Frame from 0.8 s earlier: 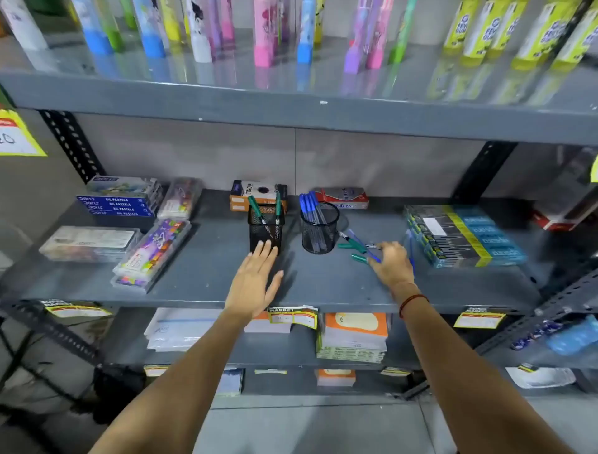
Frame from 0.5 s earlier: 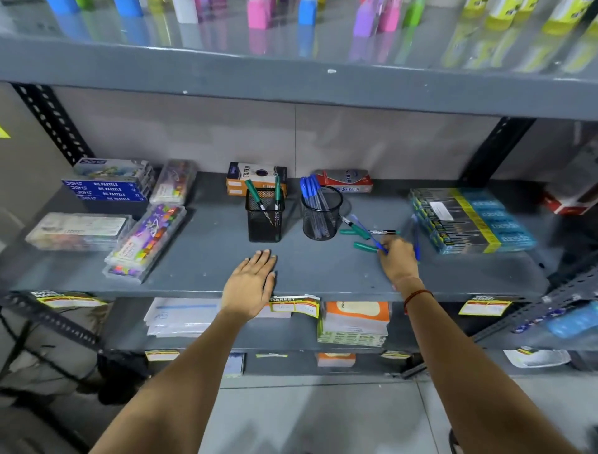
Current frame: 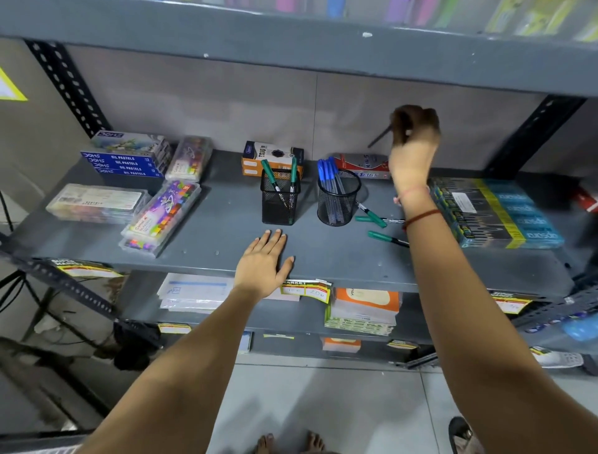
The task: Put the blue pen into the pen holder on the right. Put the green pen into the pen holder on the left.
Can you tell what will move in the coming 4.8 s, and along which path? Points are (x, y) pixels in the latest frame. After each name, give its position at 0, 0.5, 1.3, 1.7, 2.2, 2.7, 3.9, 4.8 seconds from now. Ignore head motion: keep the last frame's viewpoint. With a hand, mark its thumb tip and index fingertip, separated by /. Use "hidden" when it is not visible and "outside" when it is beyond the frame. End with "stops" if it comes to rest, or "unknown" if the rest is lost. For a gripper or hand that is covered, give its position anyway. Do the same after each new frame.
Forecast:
blue pen: hidden (420, 224) (421, 213) (388, 135) hidden hidden hidden hidden
right hand: (402, 119)/(394, 119) (343, 166)/(349, 167) (424, 214)/(430, 222) (396, 125)/(401, 122) (359, 173)/(369, 165) (433, 246)/(441, 238) (370, 183)/(376, 177) (357, 224)/(370, 224)

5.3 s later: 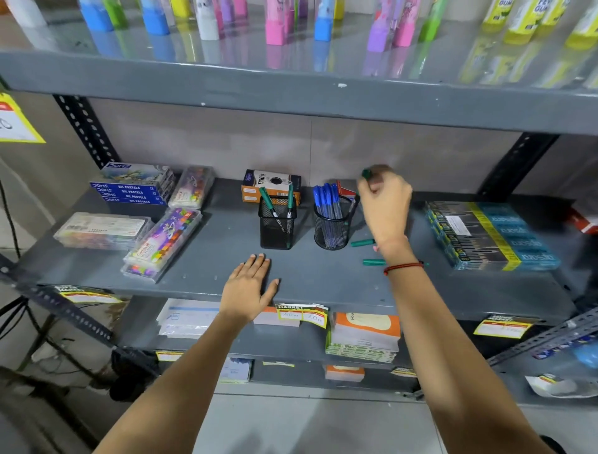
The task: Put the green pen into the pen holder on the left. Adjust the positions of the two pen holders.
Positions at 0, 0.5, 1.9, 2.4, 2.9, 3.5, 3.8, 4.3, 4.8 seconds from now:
green pen: (360, 192) (291, 200) hidden hidden hidden hidden hidden hidden hidden
green pen: (368, 242) (368, 242) (319, 233) (288, 176) hidden hidden hidden hidden hidden
green pen: (381, 263) (381, 263) (381, 263) (381, 263) (381, 263) (342, 264) (294, 218) (284, 202) hidden
left hand: (277, 277)/(268, 257) (260, 277)/(253, 259) (261, 276)/(253, 257) (260, 277)/(253, 260) (260, 277)/(253, 261) (261, 277)/(253, 259) (260, 277)/(253, 258) (260, 277)/(253, 260) (262, 275)/(254, 255)
right hand: (364, 176)/(365, 178) (293, 192)/(294, 187) (322, 234)/(317, 219) (300, 173)/(304, 154) (331, 207)/(329, 198) (344, 265)/(337, 253) (293, 201)/(292, 182) (303, 199)/(293, 183) (313, 201)/(301, 180)

